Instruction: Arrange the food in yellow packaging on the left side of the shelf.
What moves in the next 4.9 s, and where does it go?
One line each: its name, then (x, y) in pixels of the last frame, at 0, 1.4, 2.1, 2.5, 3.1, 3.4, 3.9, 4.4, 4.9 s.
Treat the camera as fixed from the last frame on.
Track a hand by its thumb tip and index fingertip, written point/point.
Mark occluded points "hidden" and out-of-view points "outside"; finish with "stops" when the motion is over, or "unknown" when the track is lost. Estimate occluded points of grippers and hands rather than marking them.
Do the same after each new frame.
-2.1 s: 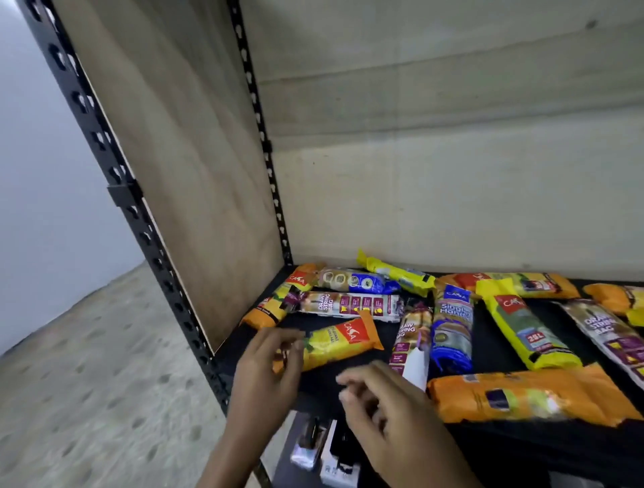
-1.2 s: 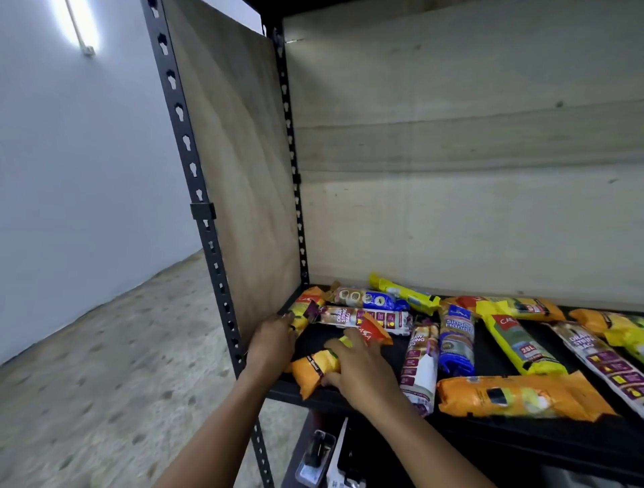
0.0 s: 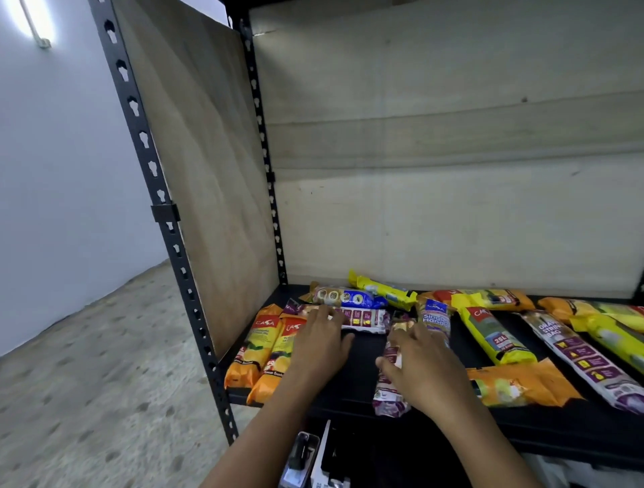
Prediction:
orange and yellow packet: (508, 385) (508, 385) (508, 385) (508, 385) (479, 390) (480, 392) (513, 373) (425, 317) (334, 353)
orange and yellow packet: (481, 300) (481, 300) (481, 300) (481, 300) (486, 297) (486, 297) (468, 280) (385, 266) (271, 329)
white and purple packet: (344, 318) (366, 343) (397, 357) (398, 360) (400, 367) stops
white and purple packet: (394, 367) (418, 335) (419, 335) (421, 346) (428, 351) stops
left hand: (351, 331)/(343, 311) (362, 359)/(384, 339) (395, 357)/(399, 348) (404, 330)/(405, 327) (459, 293)/(456, 282) (467, 304)/(459, 287) (449, 281)/(452, 266) (369, 281)/(369, 267) (272, 331)/(259, 330)
right hand: (376, 354)/(388, 332) (418, 343)/(421, 327) (412, 331)/(414, 337) (443, 328)/(439, 321) (511, 400)/(488, 350) (507, 391)/(481, 355) (536, 379)/(514, 350) (444, 325)/(444, 310) (332, 335)/(341, 330)

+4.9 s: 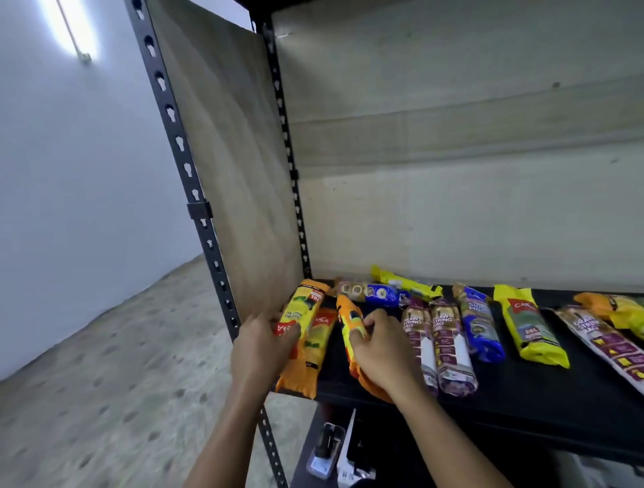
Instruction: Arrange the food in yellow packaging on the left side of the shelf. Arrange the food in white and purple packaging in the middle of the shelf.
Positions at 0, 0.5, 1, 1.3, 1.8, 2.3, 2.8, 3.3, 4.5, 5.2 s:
orange and yellow packet: (357, 344) (332, 357) (344, 371) (345, 361) stops
orange and yellow packet: (297, 320) (291, 331) (282, 343) stops
orange and yellow packet: (614, 304) (614, 304) (614, 304) (614, 304) (614, 304) (614, 304) (614, 304) (614, 304) outside (411, 296)
white and purple packet: (420, 344) (420, 344) (420, 344) (422, 350) (422, 345) (414, 357) (402, 355) (400, 364) stops
white and purple packet: (452, 347) (452, 347) (452, 347) (452, 348) (450, 345) (446, 357) (434, 357) (438, 361) stops
left hand: (297, 321)/(285, 321) (288, 331)/(272, 332) (357, 319)/(350, 312) (430, 332)/(416, 319) (439, 362)/(424, 335) (430, 376)/(414, 348) (416, 374)/(404, 347) (536, 343)/(527, 331) (576, 327)/(560, 311) (358, 309)/(363, 299)
right hand: (355, 326)/(364, 322) (324, 333)/(335, 327) (389, 313)/(386, 316) (462, 316)/(464, 315) (448, 361)/(458, 339) (445, 374)/(456, 352) (437, 370)/(442, 352) (610, 337)/(607, 340) (593, 289)/(596, 272) (416, 321)/(388, 299)

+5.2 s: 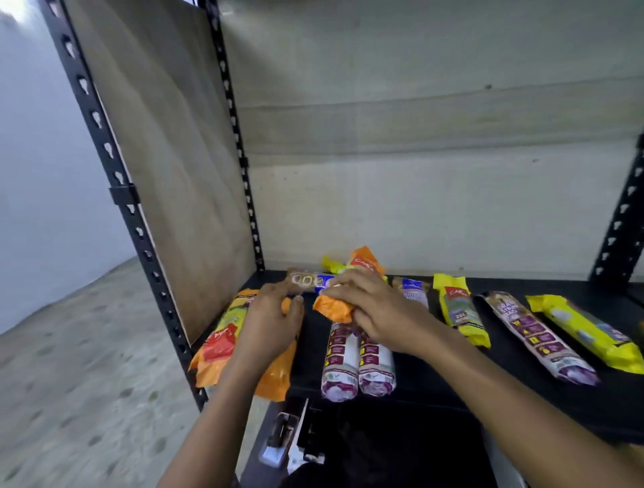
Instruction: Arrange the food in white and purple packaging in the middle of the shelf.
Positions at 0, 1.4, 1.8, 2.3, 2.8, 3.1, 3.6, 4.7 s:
orange and yellow packet: (350, 285) (264, 338) stops
white and purple packet: (341, 357) (346, 344) (346, 326) (346, 326) (343, 348) (332, 340) (330, 344) (353, 337)
white and purple packet: (375, 357) (375, 357) (379, 335) (379, 338) (386, 329) (392, 321) stops
white and purple packet: (539, 338) (539, 338) (531, 329) (524, 332) (374, 335) (351, 340) (351, 341) (366, 329)
left hand: (299, 299)/(304, 289) (357, 331)/(361, 323) (385, 353)/(382, 341) (385, 353)/(382, 342) (328, 342)/(333, 326) (332, 355)/(335, 336) (328, 348)/(337, 340) (344, 289)/(331, 267)
right hand: (354, 308)/(326, 288) (429, 324)/(425, 316) (541, 352)/(555, 330) (517, 341)/(533, 325) (370, 333)/(381, 305) (342, 339)/(361, 319) (352, 328)/(360, 318) (400, 309)/(415, 295)

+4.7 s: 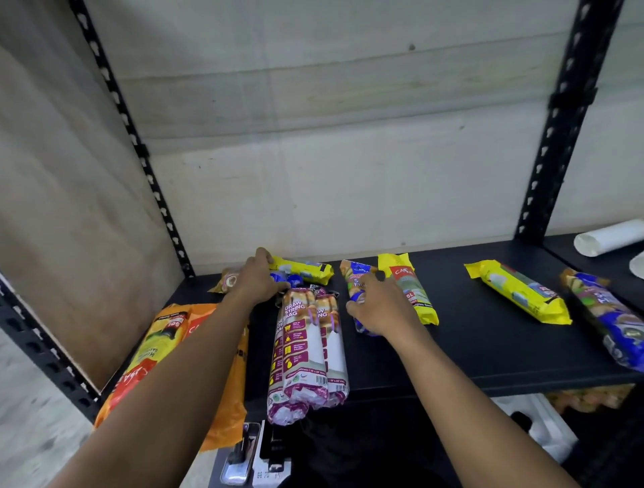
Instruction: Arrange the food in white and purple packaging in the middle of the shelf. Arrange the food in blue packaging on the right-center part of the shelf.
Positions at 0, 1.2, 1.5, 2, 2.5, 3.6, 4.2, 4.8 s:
blue and brown packet: (252, 281) (397, 381) (378, 377) (371, 366) (387, 354) stops
blue and brown packet: (359, 292) (415, 337) (395, 337) (390, 340) (402, 339) stops
yellow and red packet: (301, 270) (301, 270) (301, 270) (301, 270) (292, 278) (301, 257) (439, 309) (489, 334)
yellow and red packet: (409, 288) (409, 288) (409, 288) (409, 288) (405, 286) (411, 285) (490, 304) (511, 315)
left hand: (288, 286)/(270, 263) (395, 369)/(391, 367) (375, 372)/(375, 360) (383, 394)/(379, 348) (320, 269)/(319, 270) (305, 262)/(323, 249) (438, 318)/(476, 309) (482, 347)/(517, 328)
right hand: (349, 300)/(363, 282) (411, 331)/(411, 314) (387, 335)/(390, 318) (394, 336)/(389, 319) (408, 290)/(412, 276) (414, 293)/(417, 276) (505, 312)/(501, 291) (524, 330)/(520, 312)

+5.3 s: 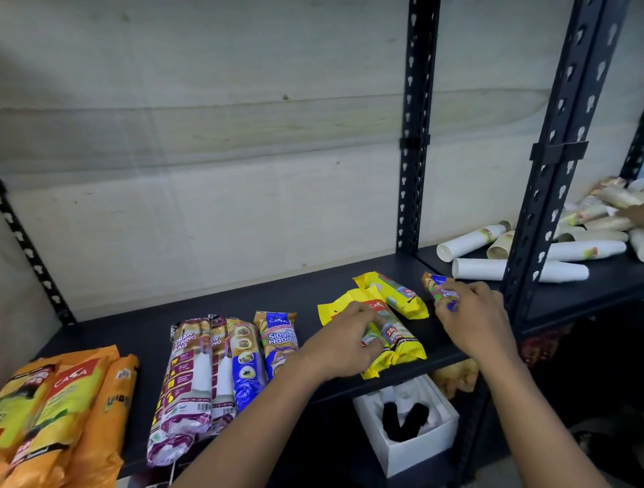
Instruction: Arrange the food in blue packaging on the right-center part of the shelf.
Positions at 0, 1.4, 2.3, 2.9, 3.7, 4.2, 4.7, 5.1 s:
blue and brown packet: (279, 342) (276, 349) (280, 350) (283, 352) stops
blue and brown packet: (446, 295) (306, 337) (318, 346) stops
yellow and red packet: (390, 326) (390, 326) (390, 326) (390, 326) (390, 326) (386, 319) (405, 315) (404, 318)
yellow and red packet: (392, 295) (392, 295) (394, 296) (412, 314) (417, 320) (425, 315) (438, 311) (438, 311)
left hand: (382, 340)/(385, 323) (284, 360)/(287, 349) (285, 361)/(288, 353) (286, 362)/(288, 352) (363, 346)/(359, 331) (399, 351)/(397, 326) (431, 343)/(421, 329) (419, 374)/(396, 316)
right hand: (442, 302)/(449, 287) (302, 351)/(310, 331) (401, 304)/(403, 286) (417, 324)/(420, 302) (427, 313)/(430, 302) (431, 325)/(431, 308) (442, 318)/(439, 307) (426, 324)/(426, 295)

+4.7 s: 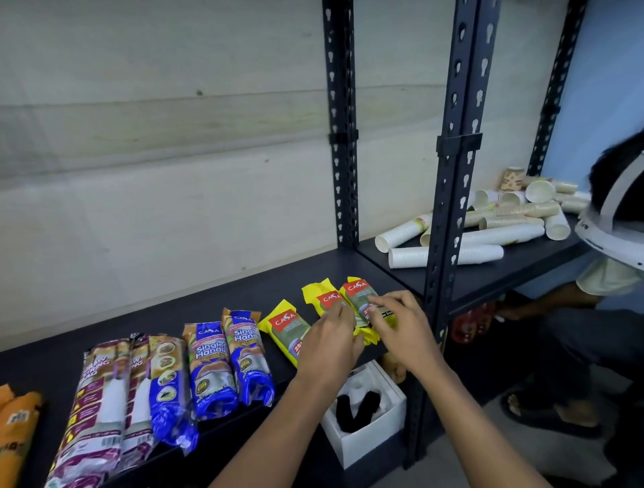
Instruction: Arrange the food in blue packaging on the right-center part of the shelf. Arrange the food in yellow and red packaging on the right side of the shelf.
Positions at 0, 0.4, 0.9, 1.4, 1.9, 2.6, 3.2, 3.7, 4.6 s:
blue and brown packet: (172, 392) (172, 392) (172, 392) (172, 392) (172, 392) (172, 392) (172, 392) (172, 392) (188, 375)
blue and brown packet: (210, 368) (210, 368) (210, 368) (210, 368) (210, 368) (211, 363) (244, 352) stops
blue and brown packet: (248, 356) (248, 356) (248, 356) (248, 356) (248, 356) (241, 357) (269, 340) (269, 339) (262, 333)
yellow and red packet: (290, 330) (288, 329) (305, 320) (305, 320) (302, 319) (299, 330) stops
left hand: (361, 335)/(351, 322) (349, 368)/(325, 313) (352, 356)/(338, 312) (351, 352)/(337, 318) (352, 352)/(336, 311) (222, 404)/(219, 346) (261, 393)/(245, 361) (263, 394)/(256, 338) (194, 416)/(207, 353)
right hand: (371, 309)/(370, 299) (354, 317)/(356, 288) (355, 322)/(346, 303) (354, 318)/(345, 302) (352, 315)/(346, 293) (233, 409)/(234, 345) (294, 377)/(269, 345) (287, 382)/(266, 340) (250, 399)/(241, 350)

